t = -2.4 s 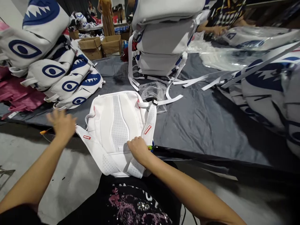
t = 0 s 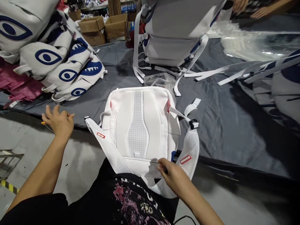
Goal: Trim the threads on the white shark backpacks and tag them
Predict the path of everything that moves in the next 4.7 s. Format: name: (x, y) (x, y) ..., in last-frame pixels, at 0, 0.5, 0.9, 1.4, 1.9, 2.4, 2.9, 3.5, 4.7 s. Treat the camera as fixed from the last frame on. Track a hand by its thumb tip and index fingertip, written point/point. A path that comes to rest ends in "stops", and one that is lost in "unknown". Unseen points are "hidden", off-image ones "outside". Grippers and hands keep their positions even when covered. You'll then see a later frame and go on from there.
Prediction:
white shark backpack: (140, 133) (138, 130) (140, 130) (141, 129) (138, 128) (136, 123) (135, 121) stops
green thread trimming pen: (181, 180) (169, 170) (177, 152) (169, 147) (182, 147) (183, 131) (177, 126) (177, 124) (178, 126)
left hand: (74, 115)/(71, 112) (162, 175)/(162, 167) (156, 131)/(155, 126) (159, 124)/(153, 115) (157, 127)/(155, 119) (159, 130)/(156, 126) (155, 128)/(156, 126) stops
right hand: (159, 167)/(157, 166) (178, 164)/(170, 160) (169, 146)/(172, 138) (163, 144)/(166, 137) (171, 138)/(176, 135) (173, 123)/(172, 127) (166, 121)/(167, 126) stops

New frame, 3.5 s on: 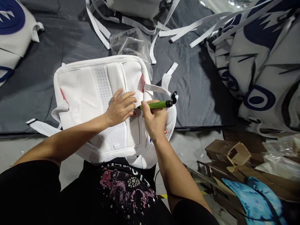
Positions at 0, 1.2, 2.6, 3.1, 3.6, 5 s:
white shark backpack: (108, 110) (107, 107) (95, 151) (120, 141) (118, 136) (118, 130)
green thread trimming pen: (156, 105) (157, 107) (119, 138) (128, 146) (136, 126) (132, 119)
right hand: (144, 101)/(144, 107) (145, 103)/(146, 107) (114, 134)/(109, 123) (116, 137)/(115, 132) (124, 123)/(126, 115) (126, 121)/(121, 116)

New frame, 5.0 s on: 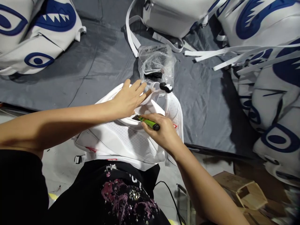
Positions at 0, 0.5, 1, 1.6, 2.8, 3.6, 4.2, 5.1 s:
white shark backpack: (131, 130) (132, 130) (130, 129) (129, 128) (128, 127) (130, 128) (137, 135) (142, 136)
green thread trimming pen: (149, 123) (151, 122) (147, 123) (143, 121) (141, 121) (141, 121) (136, 130) (139, 130)
left hand: (135, 111)/(152, 90) (134, 108)/(148, 83) (135, 106)/(151, 85) (135, 104)/(149, 89) (134, 105)/(147, 91) (132, 105)/(144, 91) (122, 110)/(141, 86) (117, 114)/(142, 86)
right hand: (142, 123)/(138, 118) (144, 122)/(139, 117) (140, 122)/(136, 116) (137, 121)/(135, 115) (136, 120)/(134, 116) (136, 120)/(134, 116) (131, 128)/(127, 125) (134, 130)/(129, 129)

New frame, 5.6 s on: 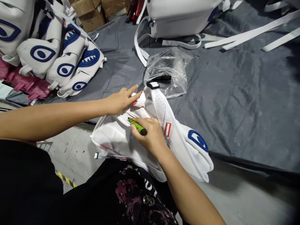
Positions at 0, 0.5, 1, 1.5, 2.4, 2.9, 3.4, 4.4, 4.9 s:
white shark backpack: (146, 137) (145, 136) (142, 132) (142, 131) (139, 131) (138, 131) (138, 130) (134, 132) (136, 134)
green thread trimming pen: (137, 126) (133, 122) (132, 119) (132, 119) (130, 117) (130, 118) (129, 118) (134, 118) (155, 102)
left hand: (124, 109)/(144, 91) (121, 110)/(139, 86) (121, 110)/(140, 88) (123, 109)/(141, 87) (124, 109)/(141, 88) (123, 107)/(141, 89) (124, 109)/(140, 90) stops
right hand: (133, 126)/(131, 122) (128, 122)/(128, 117) (127, 118)/(125, 114) (128, 119)/(126, 114) (128, 119)/(125, 116) (129, 120)/(126, 116) (128, 119)/(125, 115) (133, 118)/(130, 114) (161, 84)/(158, 76)

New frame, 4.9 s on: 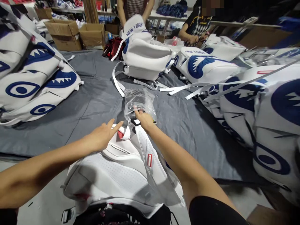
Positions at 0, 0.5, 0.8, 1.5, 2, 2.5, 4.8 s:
white shark backpack: (123, 172) (121, 168) (121, 171) (112, 209) (115, 183) (112, 179) hidden
green thread trimming pen: (141, 139) (152, 124) (157, 117) (153, 170) (135, 151) hidden (181, 96)
black tag card: hidden hidden (143, 115) (127, 159) (123, 148) (114, 157) hidden
left hand: (102, 137)/(122, 122) (104, 136)/(122, 123) (103, 137)/(121, 122) (122, 162)/(126, 162) (97, 151)/(91, 131) (94, 161)/(91, 145) unknown

